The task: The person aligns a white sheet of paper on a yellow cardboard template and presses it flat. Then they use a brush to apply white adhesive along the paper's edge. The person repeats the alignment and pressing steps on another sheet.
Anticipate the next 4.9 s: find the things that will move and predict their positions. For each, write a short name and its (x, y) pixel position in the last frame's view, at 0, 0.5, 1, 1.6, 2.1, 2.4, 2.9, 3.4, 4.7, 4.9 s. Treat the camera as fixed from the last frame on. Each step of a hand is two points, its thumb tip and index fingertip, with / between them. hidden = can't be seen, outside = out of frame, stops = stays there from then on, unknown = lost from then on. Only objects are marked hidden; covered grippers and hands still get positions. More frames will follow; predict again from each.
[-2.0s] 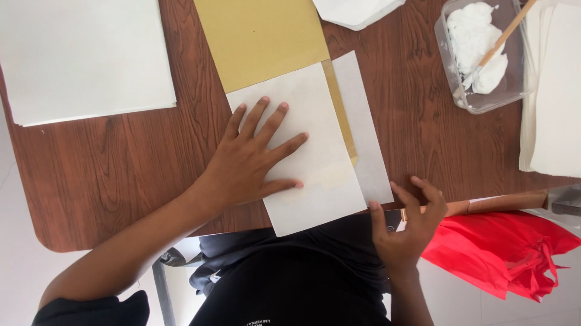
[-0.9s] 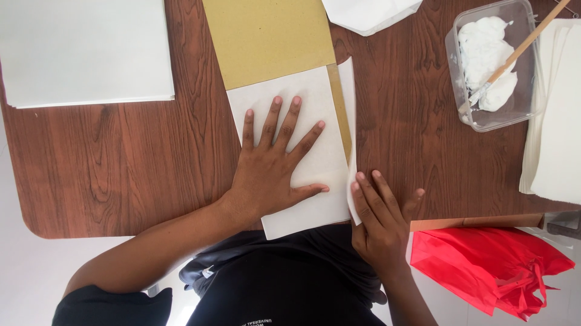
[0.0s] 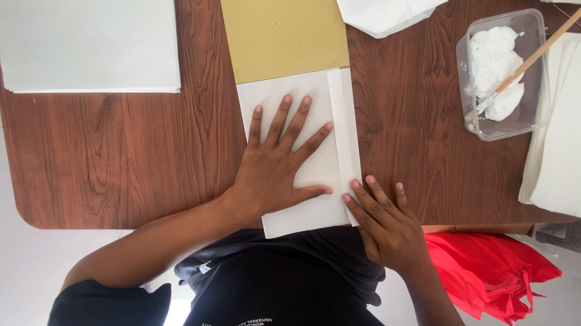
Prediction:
left hand: (334, 190)/(332, 122) (326, 187)/(327, 127) (322, 165)/(326, 105) (320, 165)/(324, 104) (319, 165)/(322, 105) (322, 166)/(323, 105) (317, 144)/(331, 105) (338, 147)/(335, 102) (340, 160)/(335, 98) (336, 155)/(335, 99)
right hand: (362, 217)/(345, 196) (339, 230)/(330, 205) (356, 187)/(361, 158) (339, 181)/(348, 132) (334, 166)/(341, 122) (331, 165)/(339, 119) (343, 155)/(335, 124) (347, 170)/(336, 136) (341, 209)/(350, 163) (317, 224)/(337, 168)

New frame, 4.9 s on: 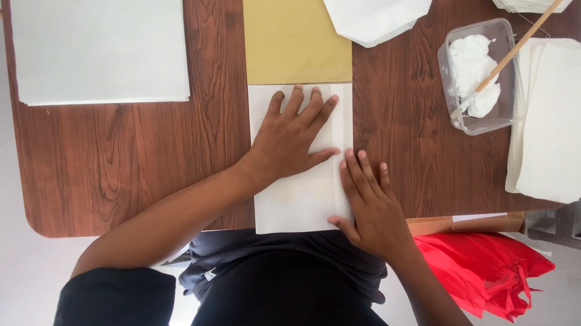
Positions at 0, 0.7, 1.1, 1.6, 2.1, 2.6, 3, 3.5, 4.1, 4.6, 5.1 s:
white folded paper sheet: (302, 158) (300, 159) (302, 160) (302, 159) (301, 160) (298, 158) (297, 157) (304, 158) (303, 161) (308, 158) (316, 112)
yellow cardboard template: (300, 66) (300, 66) (300, 66) (300, 66) (300, 66) (300, 66) (300, 66) (300, 66) (300, 66) (289, 49) outside
left hand: (336, 153)/(333, 101) (338, 148)/(332, 98) (320, 133)/(334, 98) (309, 128)/(332, 98) (301, 110)/(332, 100) (306, 105)/(333, 99) (306, 103)/(333, 98) (305, 103)/(332, 98) (302, 111)/(323, 100) (299, 106)/(320, 90) outside
right hand: (323, 218)/(339, 164) (314, 289)/(326, 227) (335, 154)/(350, 109) (296, 245)/(332, 170) (296, 292)/(329, 220) (229, 227)/(242, 171) (237, 259)/(244, 194) (257, 302)/(252, 246) (352, 126)/(355, 127) (346, 112)/(351, 107) (405, 62)/(394, 50)

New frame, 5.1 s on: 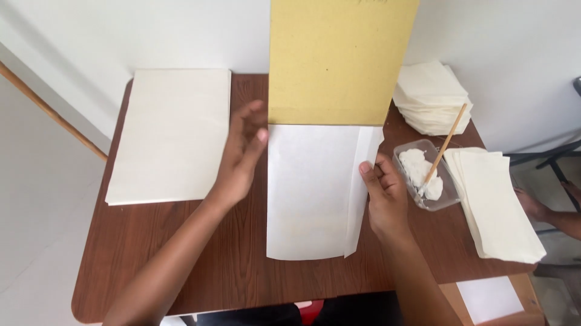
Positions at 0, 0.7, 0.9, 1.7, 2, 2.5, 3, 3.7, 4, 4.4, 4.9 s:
white folded paper sheet: (320, 191) (301, 195) (303, 194) (311, 178) (318, 167) (304, 209) (318, 212) (325, 210) (323, 213) (311, 186) (310, 194)
yellow cardboard template: (331, 95) (291, 115) (294, 117) (322, 102) (331, 103) (336, 158) (335, 131) (341, 135) (340, 136) (305, 101) (310, 109)
left hand: (267, 133)/(261, 106) (271, 108)/(276, 112) (274, 108)/(280, 113) (292, 125)/(293, 133) (290, 139)/(293, 141) (284, 155)/(287, 155) (308, 144)/(305, 155) (305, 164)/(300, 174) (303, 163)/(297, 178) (285, 129)/(280, 148) (281, 138)/(277, 155)
right hand: (365, 164)/(358, 158) (338, 164)/(330, 164) (340, 162)/(332, 163) (353, 163)/(349, 162) (370, 156)/(366, 145) (376, 150)/(380, 123) (379, 125)/(366, 116) (388, 129)/(377, 120) (389, 127)/(376, 120) (373, 143)/(344, 141) (354, 156)/(346, 175)

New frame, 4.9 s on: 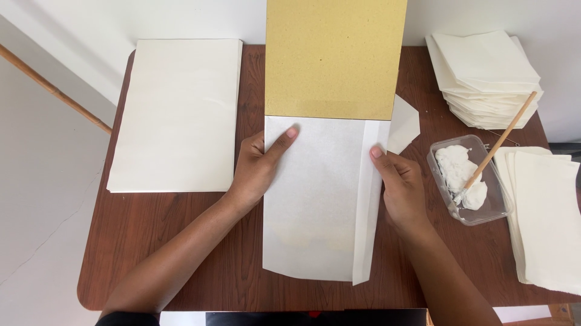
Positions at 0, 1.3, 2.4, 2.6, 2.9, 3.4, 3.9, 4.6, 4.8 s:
white folded paper sheet: (321, 197) (300, 201) (287, 215) (288, 216) (288, 214) (292, 214) (289, 213) stops
yellow cardboard template: (330, 91) (302, 126) (284, 143) stops
left hand: (290, 131)/(286, 150) (277, 171)/(260, 146) (296, 209)/(288, 168) (295, 211)/(292, 170) (296, 210)/(295, 169) (305, 199)/(316, 185) (295, 204)/(318, 195) (293, 200)/(315, 188) (294, 201)/(316, 189)
right hand: (379, 154)/(367, 175) (330, 158)/(337, 166) (309, 167)/(315, 170) (318, 174)/(314, 170) (319, 179)/(316, 171) (320, 183)/(319, 173) (327, 209)/(326, 181) outside/(316, 274) outside/(318, 288)

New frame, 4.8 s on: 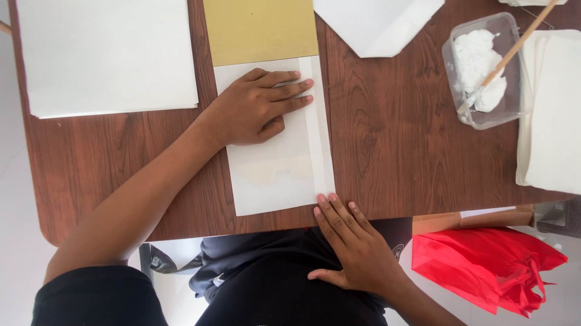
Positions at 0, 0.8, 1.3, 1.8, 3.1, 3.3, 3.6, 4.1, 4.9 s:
white folded paper sheet: (276, 134) (278, 145) (276, 138) (275, 136) (294, 132) (296, 131) (291, 132) (288, 131) (275, 135)
wooden-handled glue brush: (511, 53) (511, 53) (511, 53) (525, 31) outside outside outside outside outside
left hand: (283, 115)/(310, 98) (280, 118)/(310, 103) (278, 112)/(303, 100) (283, 102)/(289, 92) (361, 143)/(306, 97) (366, 139)/(306, 98) (342, 116)/(305, 98) (289, 112)/(297, 79) (282, 119)/(284, 84)
right hand: (303, 278)/(316, 209) (499, 151)/(548, 127) (456, 107)/(552, 79) (540, 8)/(547, 52) outside outside/(576, 20) outside outside outside

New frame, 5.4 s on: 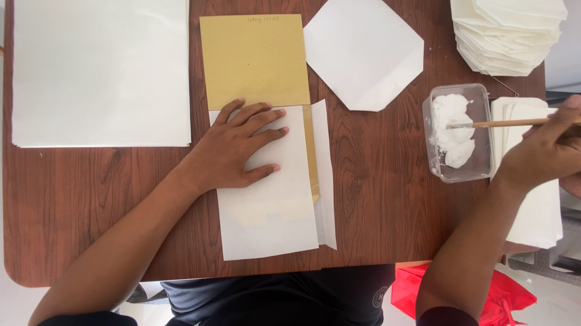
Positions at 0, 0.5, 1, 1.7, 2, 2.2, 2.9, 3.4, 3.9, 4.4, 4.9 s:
wooden-handled glue brush: (536, 121) (554, 123) (389, 122) (402, 139) (407, 153) (402, 158) (402, 167) (402, 168) (406, 166) (404, 174) (404, 178)
left hand: (279, 165)/(284, 133) (277, 167)/(283, 130) (278, 168)/(282, 127) (284, 168)/(288, 125) (284, 167)/(288, 125) (284, 167)/(288, 126) (282, 167)/(288, 127) (281, 166)/(289, 125) (289, 170)/(289, 122) (292, 173)/(289, 121) (297, 181)/(291, 122)
right hand: (580, 106)/(541, 130) (574, 126)/(558, 143) (381, 123)/(380, 117) (374, 129)/(374, 129) (373, 136)/(375, 138) (367, 136)/(370, 140) (362, 137)/(364, 141) (365, 140)/(366, 144) (364, 137)/(366, 142) (361, 144)/(363, 151) (357, 146)/(357, 152)

